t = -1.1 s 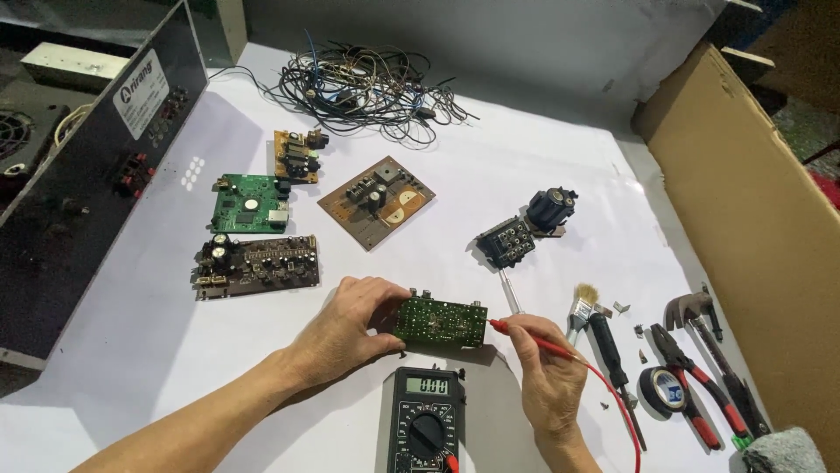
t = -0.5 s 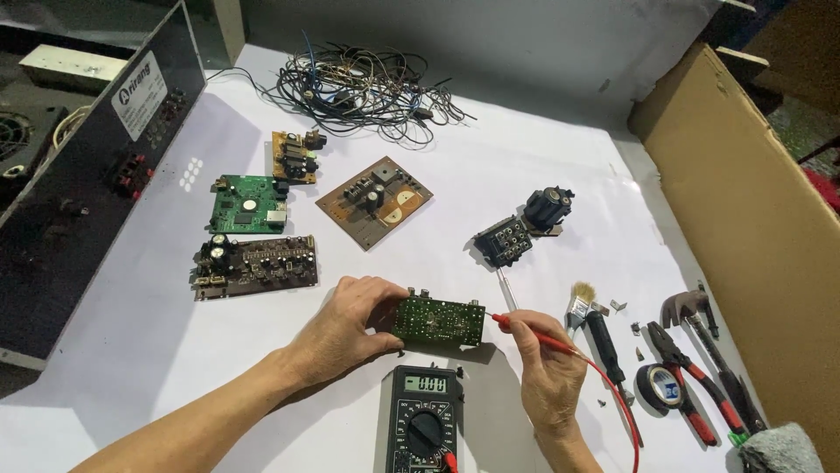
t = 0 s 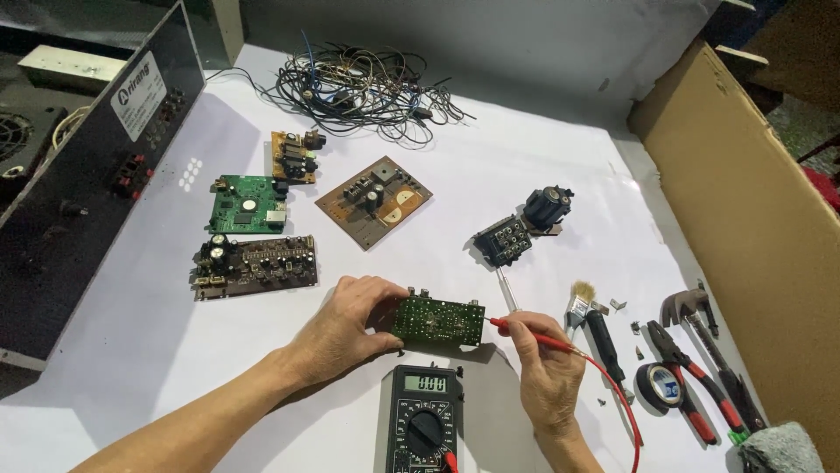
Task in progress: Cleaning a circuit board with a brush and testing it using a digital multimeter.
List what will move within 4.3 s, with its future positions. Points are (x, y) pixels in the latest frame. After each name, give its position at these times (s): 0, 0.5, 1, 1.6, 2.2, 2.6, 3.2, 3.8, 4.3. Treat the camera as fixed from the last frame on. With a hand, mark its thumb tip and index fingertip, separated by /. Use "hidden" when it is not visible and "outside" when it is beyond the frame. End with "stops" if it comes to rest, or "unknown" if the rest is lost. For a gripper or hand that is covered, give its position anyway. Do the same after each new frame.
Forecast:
red multimeter test probe: (535, 336) (534, 336) (534, 335) (535, 336) (533, 337) (531, 338) (530, 338) (535, 337) (496, 345)
right hand: (517, 324)/(507, 326) (513, 325)/(505, 326) (514, 324)/(506, 325) (516, 326)/(508, 327) (513, 326)/(505, 326) (512, 327)/(503, 326) (509, 329)/(501, 327) (510, 328)/(506, 324) (475, 339)/(471, 333)

